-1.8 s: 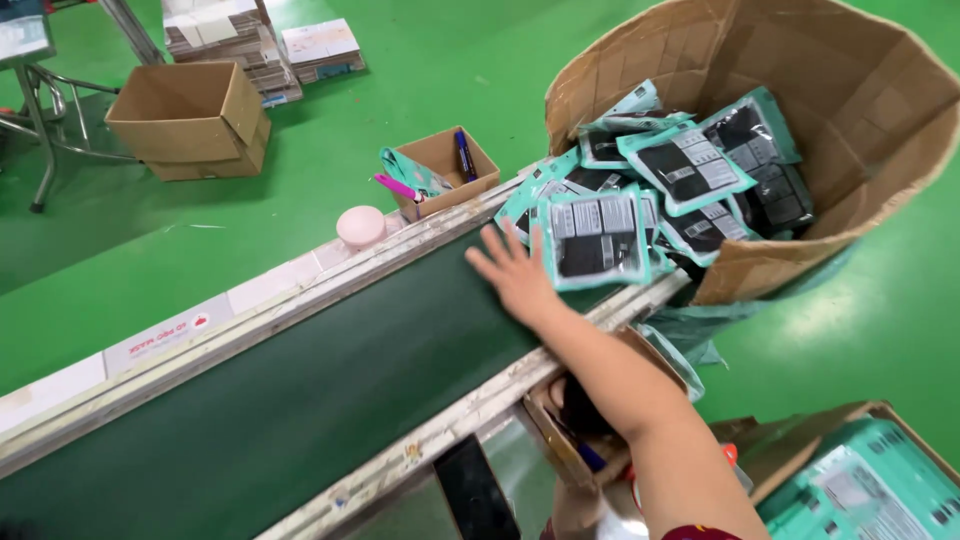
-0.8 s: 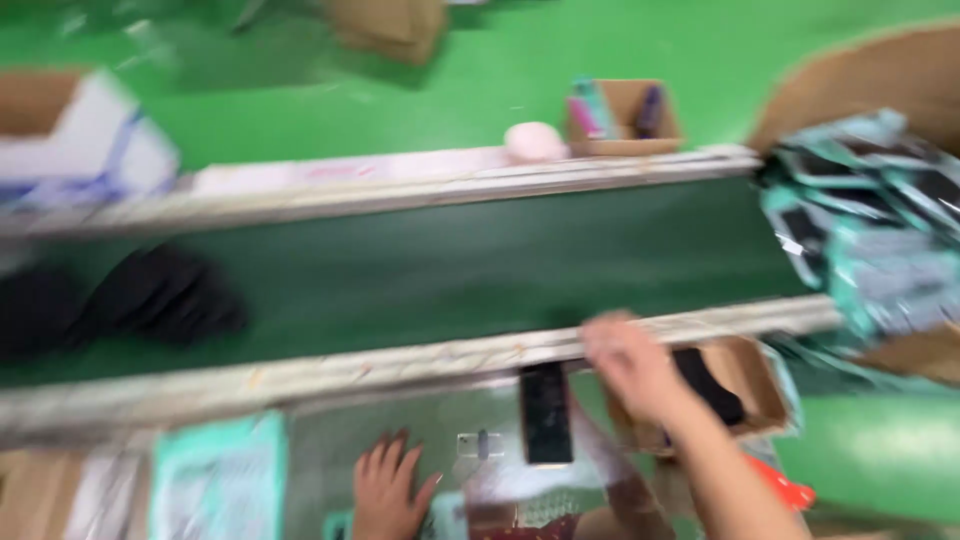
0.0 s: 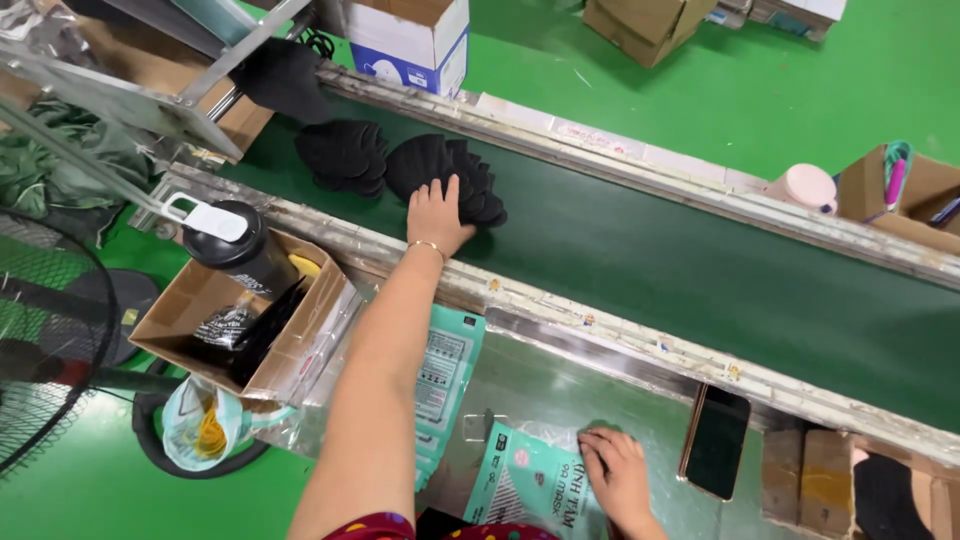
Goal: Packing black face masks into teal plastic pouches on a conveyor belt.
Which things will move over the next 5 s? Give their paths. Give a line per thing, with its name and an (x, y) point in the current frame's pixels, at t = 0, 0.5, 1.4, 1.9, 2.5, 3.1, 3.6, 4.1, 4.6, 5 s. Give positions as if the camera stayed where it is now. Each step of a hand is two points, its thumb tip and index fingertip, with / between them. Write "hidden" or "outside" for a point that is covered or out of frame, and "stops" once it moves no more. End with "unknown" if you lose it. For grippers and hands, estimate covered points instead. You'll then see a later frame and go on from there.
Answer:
stack of black face masks: (446, 175) (586, 409) (559, 433) (585, 419) (572, 419) (550, 455) (534, 464) (536, 445) (809, 288) (809, 288)
teal plastic pouch: (444, 375) (444, 375) (430, 367) (496, 368) (495, 425) (527, 454) (544, 459) (542, 447) (804, 276) (804, 276)
stack of black face masks: (343, 156) (343, 156) (343, 156) (343, 156) (343, 156) (343, 156) (343, 156) (343, 156) (441, 183) (540, 280)
left hand: (471, 226)/(454, 170) (540, 428)/(552, 359) (441, 327)/(436, 314) (514, 398)/(525, 384) (545, 388)/(542, 385) (577, 423)/(577, 424) (572, 428)/(573, 419) (564, 412)/(556, 405) (489, 232)/(444, 159) (514, 315)/(541, 307)
right hand: (585, 447)/(585, 435) (584, 421)/(593, 377) (564, 441)/(564, 409) (559, 450)/(559, 435) (553, 454)/(556, 420) (536, 465)/(534, 448) (572, 435)/(575, 419) (573, 436)/(586, 437) (653, 412)/(643, 405) (595, 409)/(618, 371)

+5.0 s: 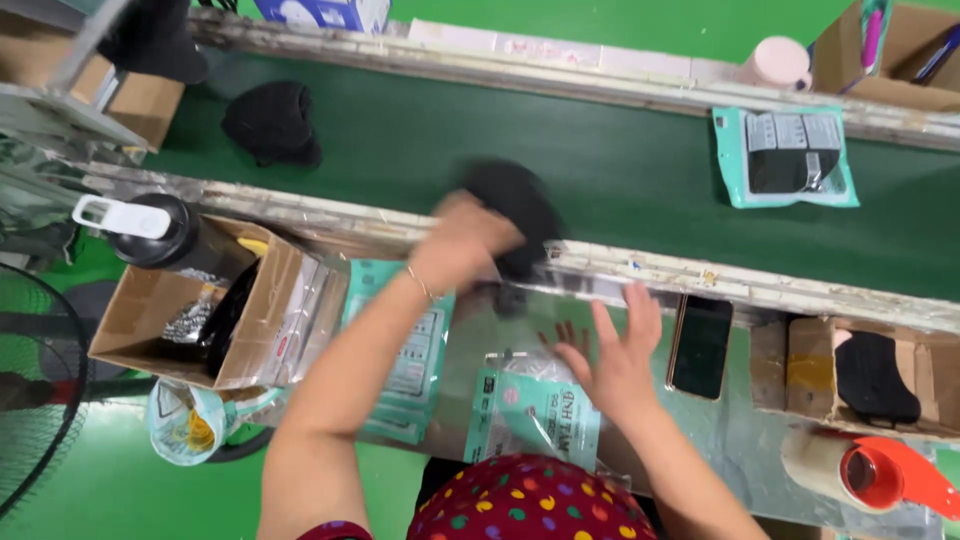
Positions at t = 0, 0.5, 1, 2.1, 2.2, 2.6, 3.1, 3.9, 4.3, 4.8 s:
stack of black face masks: (510, 218) (548, 353) (549, 369) (585, 354) (583, 372) (580, 400) (576, 438) (534, 413) (527, 369) (846, 239)
teal plastic pouch: (413, 333) (413, 333) (401, 333) (534, 360) (540, 370) (543, 400) (583, 423) (546, 419) (540, 374) (841, 223)
stack of black face masks: (273, 123) (273, 123) (273, 123) (273, 123) (273, 123) (273, 123) (273, 123) (273, 123) (273, 123) (387, 123)
left hand: (482, 260)/(508, 246) (530, 397)/(523, 305) (414, 303)/(405, 290) (523, 338)/(512, 323) (523, 339)/(517, 337) (554, 362)/(557, 362) (535, 361)/(536, 347) (522, 370)/(518, 360) (511, 324)/(502, 309) (415, 169)/(387, 126)
right hand: (576, 339)/(592, 298) (543, 393)/(560, 336) (560, 374)/(565, 339) (546, 382)/(545, 365) (542, 390)/(543, 369) (528, 397)/(527, 380) (552, 386)/(564, 354) (535, 385)/(552, 380) (604, 358)/(603, 356) (619, 343)/(610, 341)

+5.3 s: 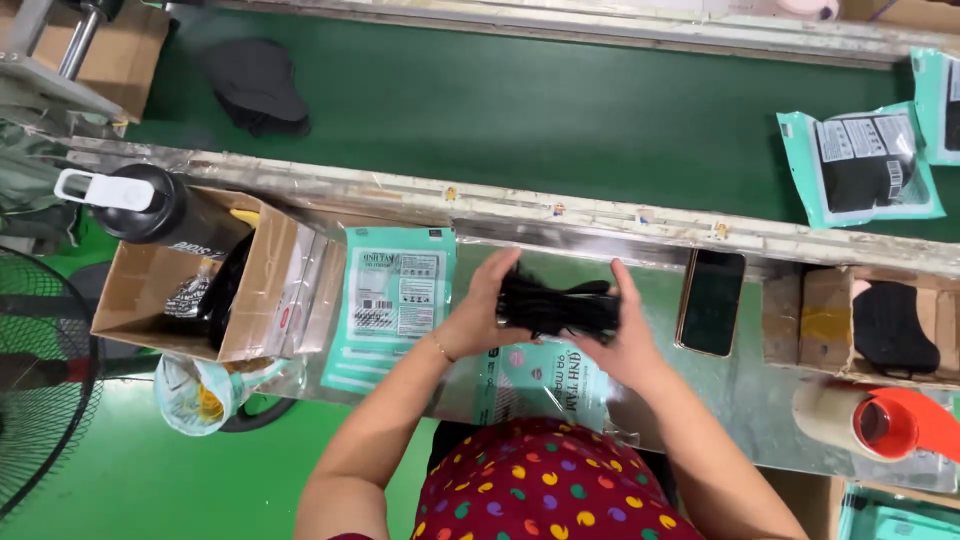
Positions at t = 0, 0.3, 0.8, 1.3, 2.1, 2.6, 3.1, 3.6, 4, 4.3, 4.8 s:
stack of black face masks: (558, 306) (568, 312) (556, 341) (564, 322) (574, 315) (532, 363) (516, 376) (523, 368) (509, 345) (935, 225) (935, 225)
teal plastic pouch: (396, 288) (396, 288) (396, 288) (417, 291) (499, 336) (519, 351) (526, 364) (531, 356) (519, 336) (892, 201) (892, 201)
left hand: (530, 330)/(524, 258) (533, 341)/(534, 270) (499, 315)/(519, 293) (426, 250)/(414, 244) (525, 296)/(515, 285) (553, 299)/(544, 296) (548, 317)/(537, 314) (542, 316)/(532, 311) (517, 290)/(513, 283) (482, 259)/(472, 224) (551, 312)/(547, 279)
right hand: (566, 338)/(618, 262) (562, 343)/(645, 276) (571, 329)/(563, 291) (577, 335)/(573, 309) (552, 348)/(548, 313) (547, 351)/(541, 343) (548, 325)/(545, 317) (553, 323)/(563, 319) (572, 323)/(579, 321) (676, 274)/(672, 263) (557, 324)/(560, 301)

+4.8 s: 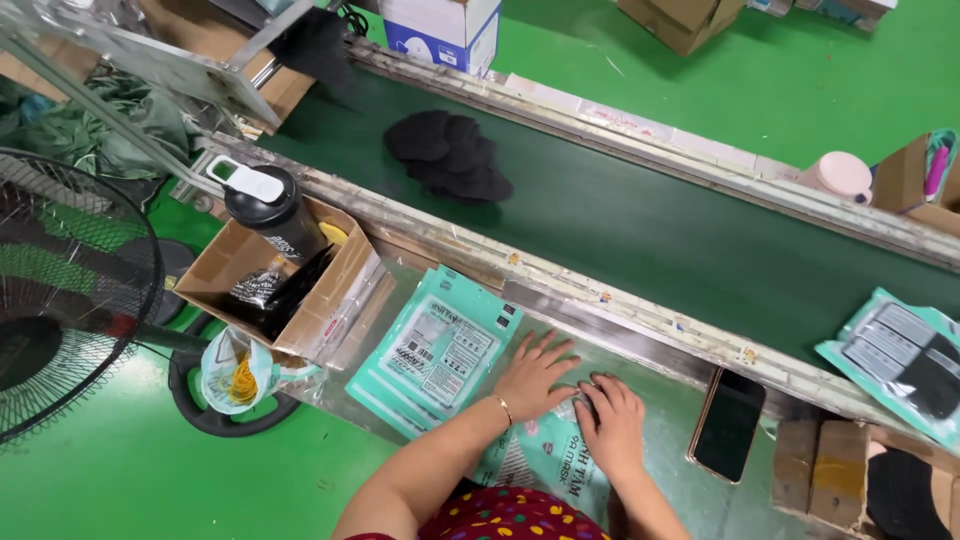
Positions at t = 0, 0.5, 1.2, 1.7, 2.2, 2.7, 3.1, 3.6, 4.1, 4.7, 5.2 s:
stack of black face masks: (447, 154) (484, 167) (635, 386) (596, 380) (594, 396) (586, 389) (601, 393) (620, 381) (594, 402) (556, 391) (545, 425)
teal plastic pouch: (442, 342) (442, 342) (442, 342) (442, 342) (442, 342) (448, 336) (453, 333) (527, 351) (534, 380) (557, 387) (553, 425)
left hand: (574, 395)/(577, 363) (519, 231)/(496, 157) (561, 395)/(591, 358) (566, 424)/(567, 332) (581, 435)/(608, 366) (482, 327)/(481, 313) (500, 338)/(496, 324) (572, 406)/(579, 382) (576, 374)/(567, 373) (568, 361)/(558, 356) (572, 395)/(563, 388)
right hand: (577, 407)/(585, 386) (579, 407)/(586, 388) (610, 400)/(623, 367) (576, 416)/(594, 378) (559, 431)/(599, 367) (585, 418)/(582, 396) (595, 426)/(591, 405) (575, 409)/(577, 389) (566, 434)/(562, 409) (580, 415)/(580, 398) (580, 413)/(581, 403)

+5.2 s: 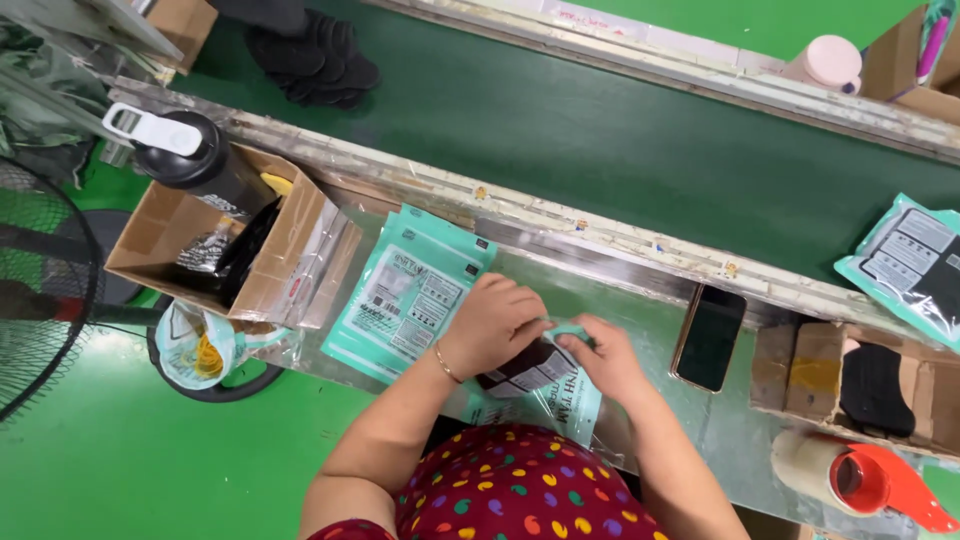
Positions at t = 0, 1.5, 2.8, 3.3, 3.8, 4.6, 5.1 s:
stack of black face masks: (518, 364) hidden hidden (917, 254) stops
teal plastic pouch: (528, 363) (893, 236) stops
stack of black face masks: (312, 60) (312, 60) (312, 60) (312, 60) (424, 83) (576, 327) (575, 339)
right hand: (559, 344)/(560, 334) (568, 329)/(570, 324) (564, 328)/(566, 322) (564, 327)/(568, 320) (566, 328)/(568, 321) (553, 360)/(620, 291) (576, 345)/(573, 321)

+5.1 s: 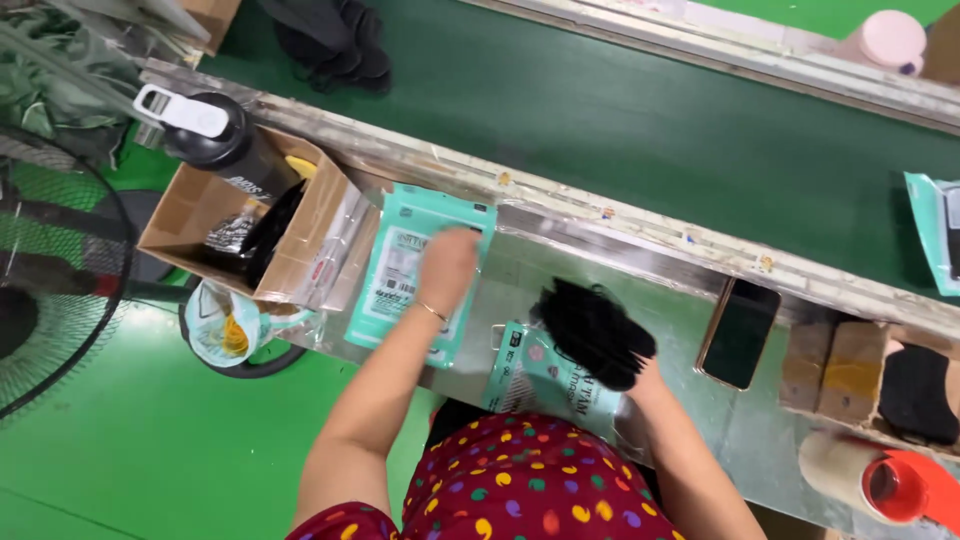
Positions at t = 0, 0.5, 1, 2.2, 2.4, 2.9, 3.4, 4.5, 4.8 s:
stack of black face masks: (595, 333) (608, 316) (616, 311) (539, 364) (537, 370) (568, 312) (911, 196) stops
teal plastic pouch: (425, 266) (460, 262) (540, 287) (560, 362) (556, 366) (581, 316) (915, 186) stops
stack of black face masks: (336, 45) (336, 45) (336, 45) (336, 45) (336, 45) (336, 45) (446, 61) (601, 328) (610, 315)
left hand: (476, 256)/(483, 244) (489, 262)/(487, 246) (560, 312)/(557, 292) (575, 326)/(569, 319) (574, 332)/(572, 324) (536, 246)/(535, 237) (462, 108)/(455, 74) (480, 247)/(487, 233) (457, 228)/(447, 217)
right hand: (596, 338)/(593, 314) (586, 348)/(591, 327) (572, 337)/(577, 309) (576, 335)/(576, 328) (576, 336)/(577, 329) (645, 320)/(644, 319) (631, 327)/(626, 319) (592, 344)/(591, 318) (587, 334)/(591, 315)

